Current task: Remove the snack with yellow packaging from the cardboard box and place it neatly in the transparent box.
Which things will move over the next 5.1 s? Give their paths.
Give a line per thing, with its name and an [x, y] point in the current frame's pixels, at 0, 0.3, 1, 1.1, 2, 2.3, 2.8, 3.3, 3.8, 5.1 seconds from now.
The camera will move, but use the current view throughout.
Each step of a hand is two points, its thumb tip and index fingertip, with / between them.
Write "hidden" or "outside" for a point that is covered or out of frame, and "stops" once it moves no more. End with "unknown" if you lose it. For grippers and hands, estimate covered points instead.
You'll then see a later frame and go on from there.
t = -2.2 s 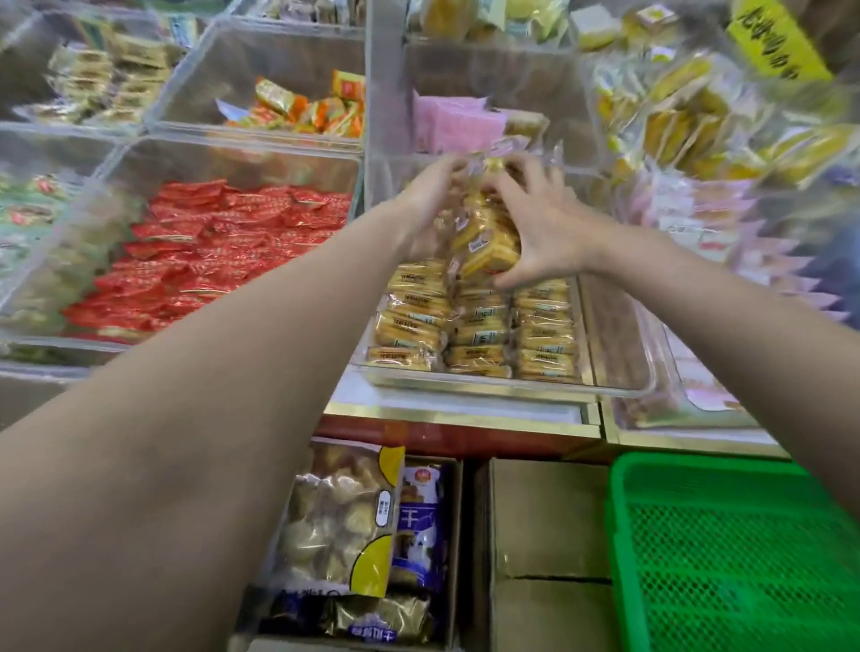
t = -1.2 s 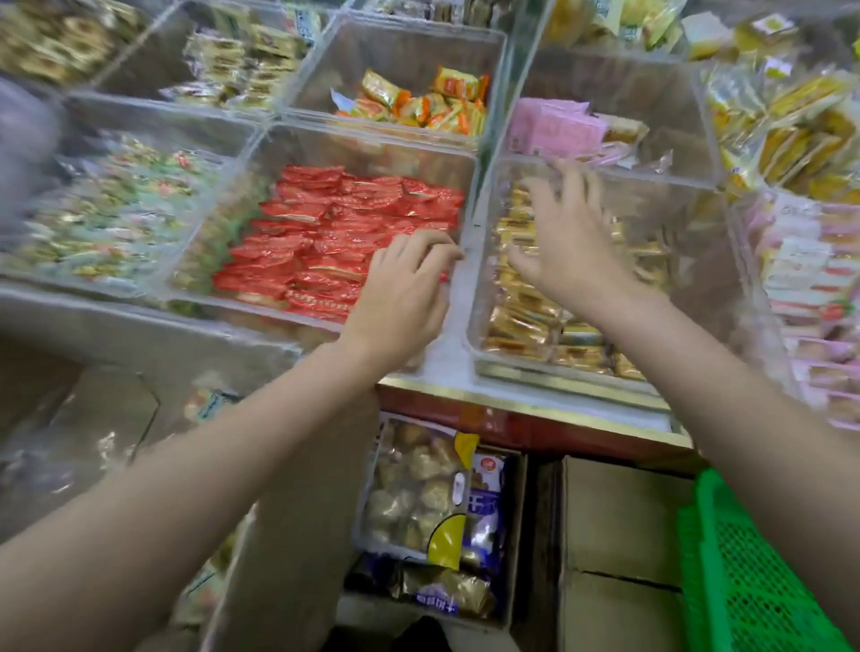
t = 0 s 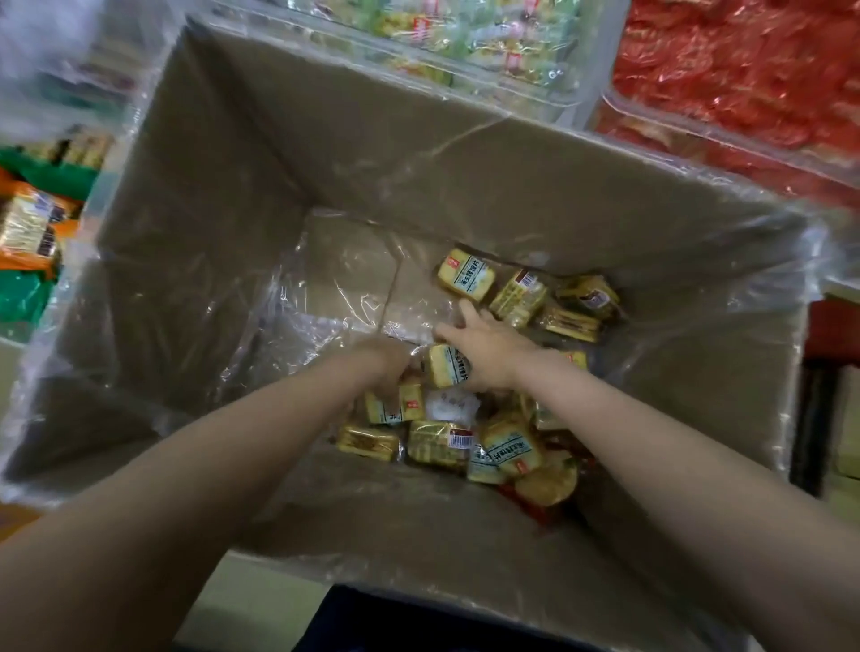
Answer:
second bunch of yellow snack packets: [445, 364] [419, 344] [418, 296] [438, 303] [457, 364] [495, 319] [498, 321] [479, 358] [496, 346] outside
left hand: [398, 408]/[404, 375] [400, 347]/[411, 341] [419, 278]/[432, 301] [428, 288]/[437, 322] [414, 346]/[443, 332] [420, 385]/[436, 333] [411, 369]/[434, 351] [420, 350]/[446, 322] [420, 455]/[434, 419] [727, 206]/[645, 177]
right hand: [452, 390]/[435, 335] [437, 366]/[400, 314] [419, 277]/[435, 281] [422, 290]/[427, 298] [444, 383]/[435, 343] [477, 319]/[470, 311] [479, 319]/[465, 306] [486, 364]/[446, 346] [470, 345]/[467, 326] outside/[771, 95]

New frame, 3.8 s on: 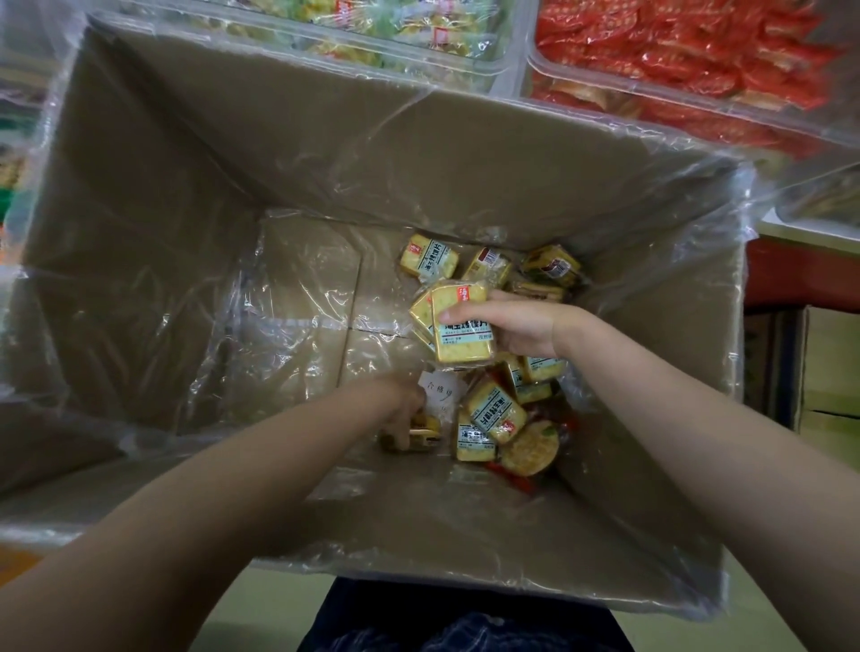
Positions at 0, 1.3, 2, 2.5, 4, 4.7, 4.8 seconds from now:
second bunch of yellow snack packets: [457, 323] [715, 113] outside outside outside stops
left hand: [404, 443]/[415, 406] [629, 147]/[571, 134] outside outside [690, 136]/[665, 112] [405, 278]/[442, 235] [409, 283]/[439, 240]
right hand: [431, 325]/[434, 309] outside/[671, 37] outside outside [803, 165]/[768, 164] [465, 315]/[458, 282] [464, 327]/[453, 297]

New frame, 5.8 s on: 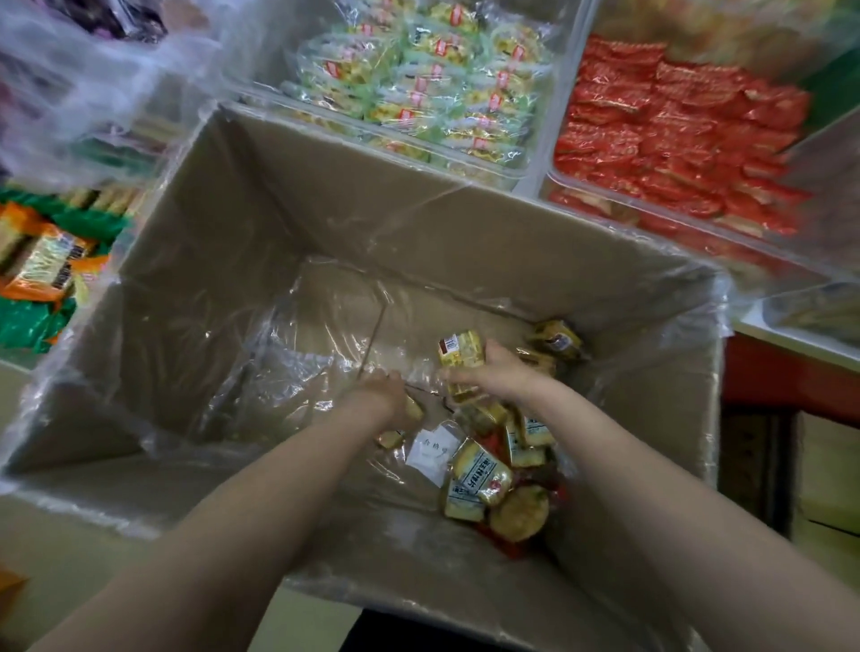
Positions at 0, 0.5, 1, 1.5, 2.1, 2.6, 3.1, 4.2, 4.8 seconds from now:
third bunch of yellow snack packets: [461, 355] [477, 318] [421, 346] [428, 355] [353, 370] [547, 277] outside outside outside
left hand: [418, 421]/[391, 372] [433, 357]/[426, 361] [411, 301]/[426, 350] [439, 356]/[442, 353] [363, 371]/[345, 377] [511, 307]/[482, 315] outside outside outside/[845, 194]
right hand: [431, 373]/[467, 348] [478, 325]/[487, 302] [437, 373]/[419, 338] [433, 352]/[444, 302] [408, 369]/[432, 343] [585, 276]/[554, 205] outside outside outside

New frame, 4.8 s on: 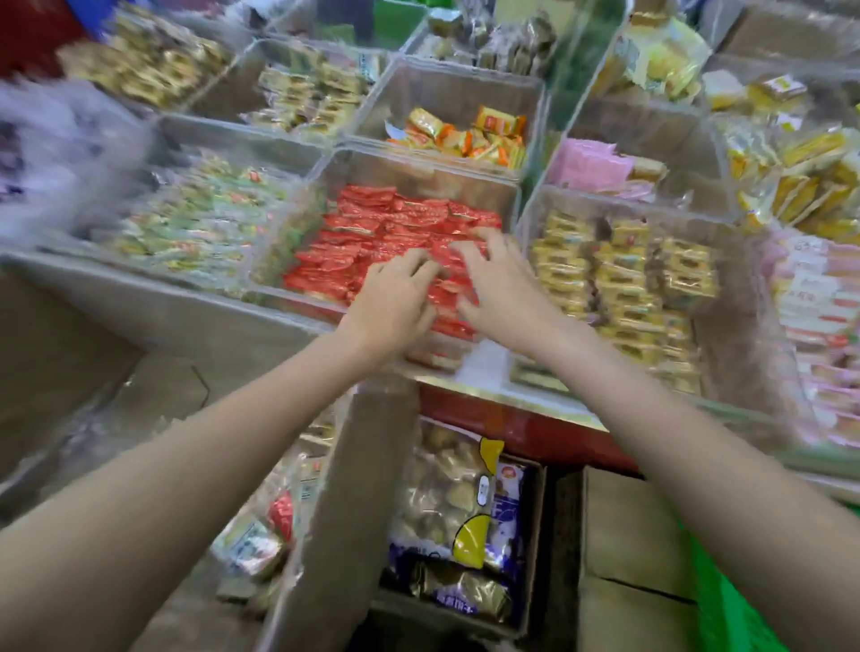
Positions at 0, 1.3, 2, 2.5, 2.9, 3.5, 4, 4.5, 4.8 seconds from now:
fourth bunch of yellow snack packets: [309, 477] [309, 477] [309, 477] [309, 477] [309, 477] [271, 488] [239, 422] [230, 437] [259, 444]
left hand: [430, 305]/[433, 285] [549, 297]/[554, 275] [549, 292]/[552, 278] [538, 280]/[551, 265] [273, 350]/[280, 356] [224, 565]/[263, 525] [163, 463]/[179, 457] [208, 455]/[228, 450] [231, 497]/[247, 494]
right hand: [458, 294]/[453, 238] [602, 223]/[606, 220] [625, 225]/[613, 214] [643, 224]/[624, 203] [274, 371]/[253, 381] [281, 503]/[294, 462] [221, 441]/[262, 405] [231, 427]/[243, 413] [240, 422]/[286, 411]

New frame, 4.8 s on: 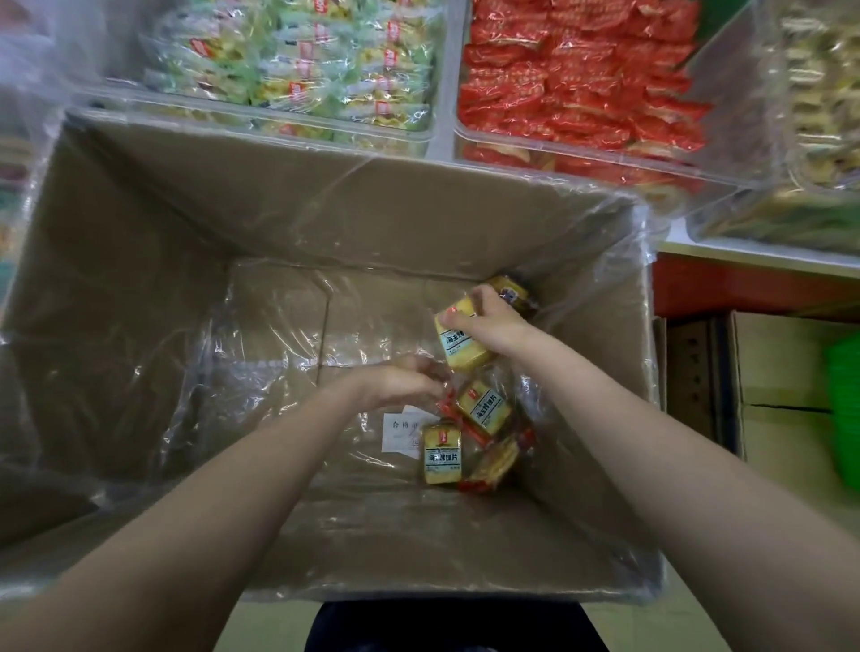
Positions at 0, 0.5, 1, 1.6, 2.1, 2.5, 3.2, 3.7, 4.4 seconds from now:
fourth bunch of yellow snack packets: [464, 336] [465, 387] [716, 196] outside outside outside stops
fifth bunch of yellow snack packets: [509, 293] [509, 293] [509, 293] hidden hidden hidden [498, 303] [416, 333] outside
left hand: [447, 394]/[456, 388] [434, 409]/[427, 389] [663, 156]/[613, 196] outside outside/[856, 138] outside [402, 329]/[393, 293] [403, 350]/[394, 291] [619, 182]/[755, 107]
right hand: [438, 315]/[465, 297] [439, 382]/[469, 338] [725, 171]/[584, 170] outside outside outside [488, 322]/[481, 296] [431, 352]/[430, 319] [825, 163]/[819, 54]

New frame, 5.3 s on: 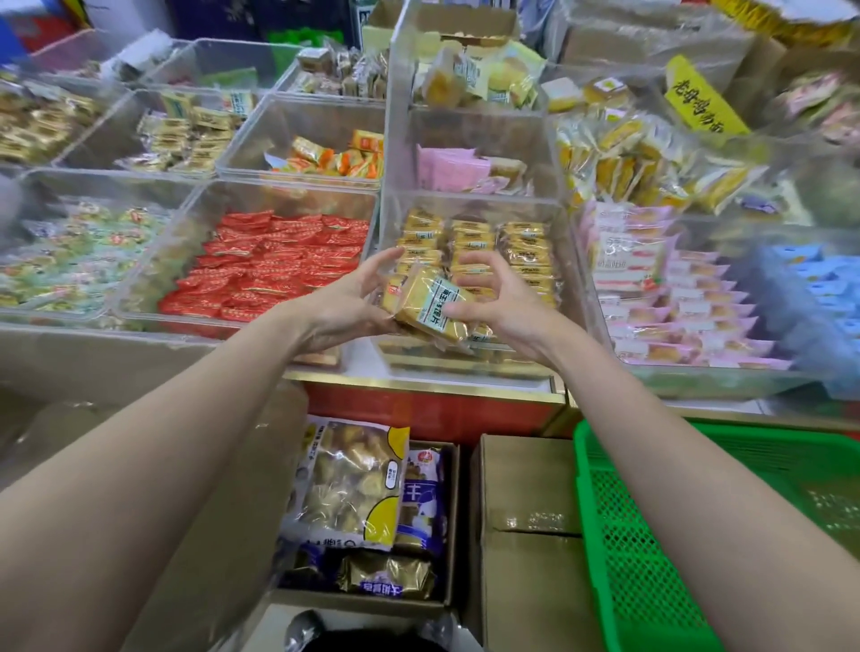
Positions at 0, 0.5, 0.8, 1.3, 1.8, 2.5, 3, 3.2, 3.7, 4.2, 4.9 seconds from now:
fifth bunch of yellow snack packets: [430, 302] [472, 253] [511, 262] [539, 293] [523, 317] stops
single yellow snack packet: [203, 531] [203, 531] [203, 531] [203, 531] [203, 531] [203, 531] [193, 535] [170, 508] [87, 411] [408, 288] [507, 297]
round cracker in red and clear wrapper: [178, 587] [178, 587] [178, 587] [178, 587] [178, 587] [178, 587] [178, 587] [178, 587] outside [307, 295] [431, 267]
left hand: [397, 334]/[414, 253] [436, 309]/[448, 244] [479, 293]/[498, 244] [475, 328]/[487, 309] [453, 321]/[468, 312] [123, 368]/[136, 354] [136, 570]/[173, 539] [150, 590]/[184, 564] outside/[65, 384] [308, 266]/[303, 272] [403, 263]/[417, 252]
right hand: [437, 312]/[448, 271] [481, 252]/[501, 225] [505, 266]/[532, 256] [538, 315]/[532, 278] [504, 344]/[513, 291] [142, 380]/[147, 376] [186, 516]/[193, 507] [174, 529]/[185, 520] [56, 390]/[79, 389] [381, 282]/[417, 264] [504, 306]/[501, 275]

